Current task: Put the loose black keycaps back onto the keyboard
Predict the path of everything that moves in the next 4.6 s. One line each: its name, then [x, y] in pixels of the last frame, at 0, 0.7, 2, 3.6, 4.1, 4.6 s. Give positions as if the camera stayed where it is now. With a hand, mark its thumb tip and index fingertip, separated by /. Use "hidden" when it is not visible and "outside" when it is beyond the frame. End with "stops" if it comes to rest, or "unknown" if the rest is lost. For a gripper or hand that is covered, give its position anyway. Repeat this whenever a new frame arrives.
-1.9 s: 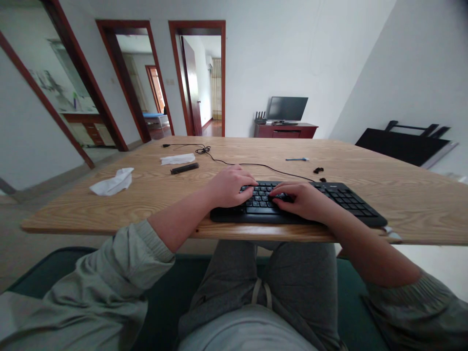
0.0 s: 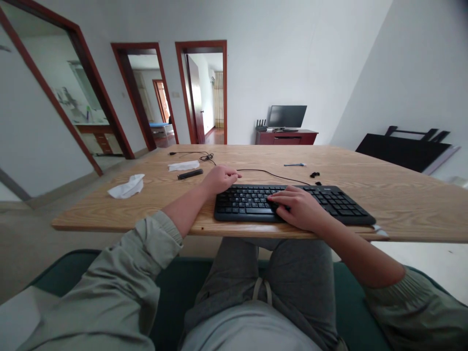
left hand: [236, 177]/[241, 179] [246, 184]/[250, 187] [248, 191]/[254, 194] [260, 206]/[273, 204] [261, 207]/[274, 208] [263, 209]/[273, 209]

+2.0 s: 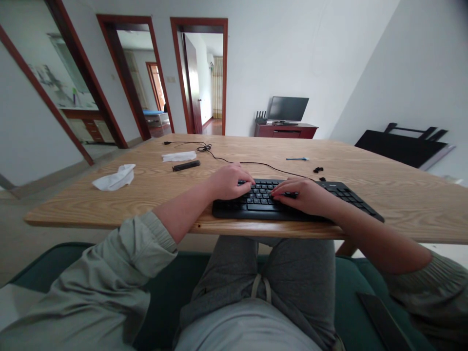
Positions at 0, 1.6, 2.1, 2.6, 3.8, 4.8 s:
black keycap: [322, 179] [322, 179] [322, 179] [322, 179] [322, 179] [280, 195]
left hand: [250, 185]/[255, 188] [262, 201]/[276, 200] [263, 203]/[277, 203] [265, 204]/[276, 205] [265, 206]/[275, 200] [265, 197]/[269, 196]
right hand: [279, 198]/[272, 198] [280, 201]/[272, 195] [282, 204]/[272, 199] [281, 203]/[274, 202] [323, 178]/[319, 177] [285, 199]/[278, 198]

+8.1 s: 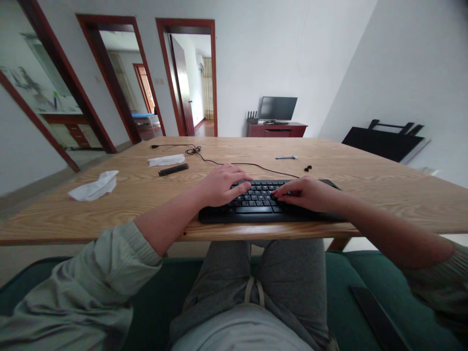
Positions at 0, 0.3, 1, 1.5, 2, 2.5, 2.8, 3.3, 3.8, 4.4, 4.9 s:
left hand: [250, 186]/[252, 183] [254, 195]/[255, 194] [263, 198]/[265, 198] [264, 199]/[268, 198] [265, 201]/[275, 199] [260, 197]/[268, 196] stops
right hand: [281, 198]/[274, 200] [283, 201]/[275, 201] [280, 200]/[270, 199] [285, 203]/[271, 199] [290, 209]/[271, 201] [278, 199]/[272, 200] [280, 201]/[273, 200] [280, 200]/[273, 198] [282, 206]/[269, 201] [279, 200]/[271, 200] [280, 201]/[271, 201]

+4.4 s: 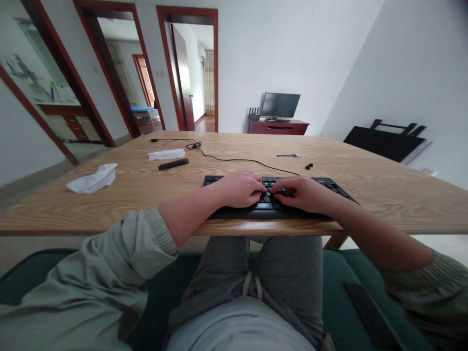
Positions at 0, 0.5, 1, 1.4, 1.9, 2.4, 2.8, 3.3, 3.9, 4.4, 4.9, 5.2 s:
black keycap: [307, 168] [307, 168] [309, 168] [309, 168] [300, 176] [358, 164] [331, 179] [280, 192] [281, 193] [278, 192] [280, 194] [282, 195]
left hand: [261, 195]/[267, 195] [261, 195]/[267, 195] [268, 199]/[274, 193] [267, 182]/[274, 170] [208, 141]/[212, 145] [208, 146]/[211, 150] [209, 148]/[211, 152] stops
right hand: [280, 197]/[272, 196] [281, 198]/[272, 198] [303, 174]/[290, 167] [311, 171]/[306, 170] [295, 184]/[300, 181] [358, 170]/[362, 164] [331, 186]/[327, 179] [283, 193]/[278, 193] [287, 195]/[279, 194] [287, 196]/[278, 196] [288, 197]/[280, 199] [294, 203]/[279, 197]

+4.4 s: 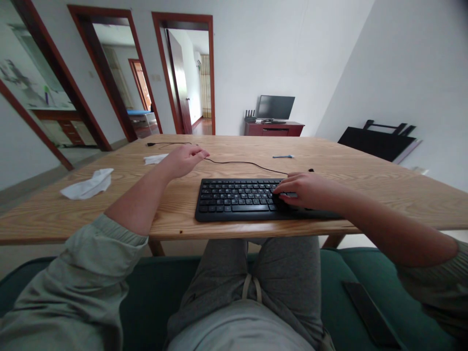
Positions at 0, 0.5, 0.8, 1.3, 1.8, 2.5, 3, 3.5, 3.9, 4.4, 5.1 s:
black keycap: [311, 170] [311, 170] [311, 170] [311, 170] [311, 169] [324, 172] [327, 183] [327, 180] [329, 181] [329, 183] [329, 185]
left hand: [207, 153]/[209, 158] [207, 152]/[209, 157] [208, 154]/[209, 159] [209, 155]/[209, 159] [209, 158]/[210, 162] [210, 158]/[209, 162] [210, 161]/[210, 160] [209, 162]/[209, 160] [209, 162]/[209, 160] stops
right hand: [283, 198]/[274, 198] [284, 199]/[276, 201] [290, 204]/[275, 199] [318, 166]/[311, 158] [307, 173]/[305, 170] [319, 173]/[320, 175] [326, 184]/[327, 185] [328, 183]/[322, 182] [326, 180]/[332, 182] [333, 185]/[326, 186] [332, 179]/[332, 176]

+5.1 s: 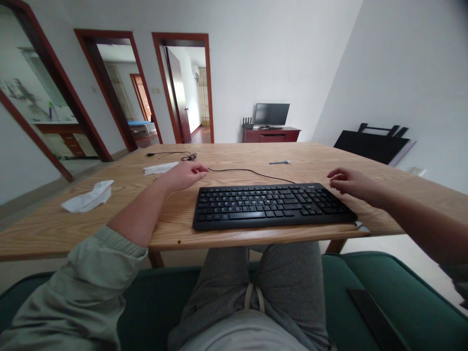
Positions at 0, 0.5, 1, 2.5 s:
left hand: [207, 175]/[208, 173] [213, 184]/[215, 182] [213, 184]/[214, 182] [218, 187]/[218, 187]
right hand: [328, 183]/[328, 180] [325, 187]/[319, 187] [326, 188]/[324, 191] [325, 192]/[329, 192]

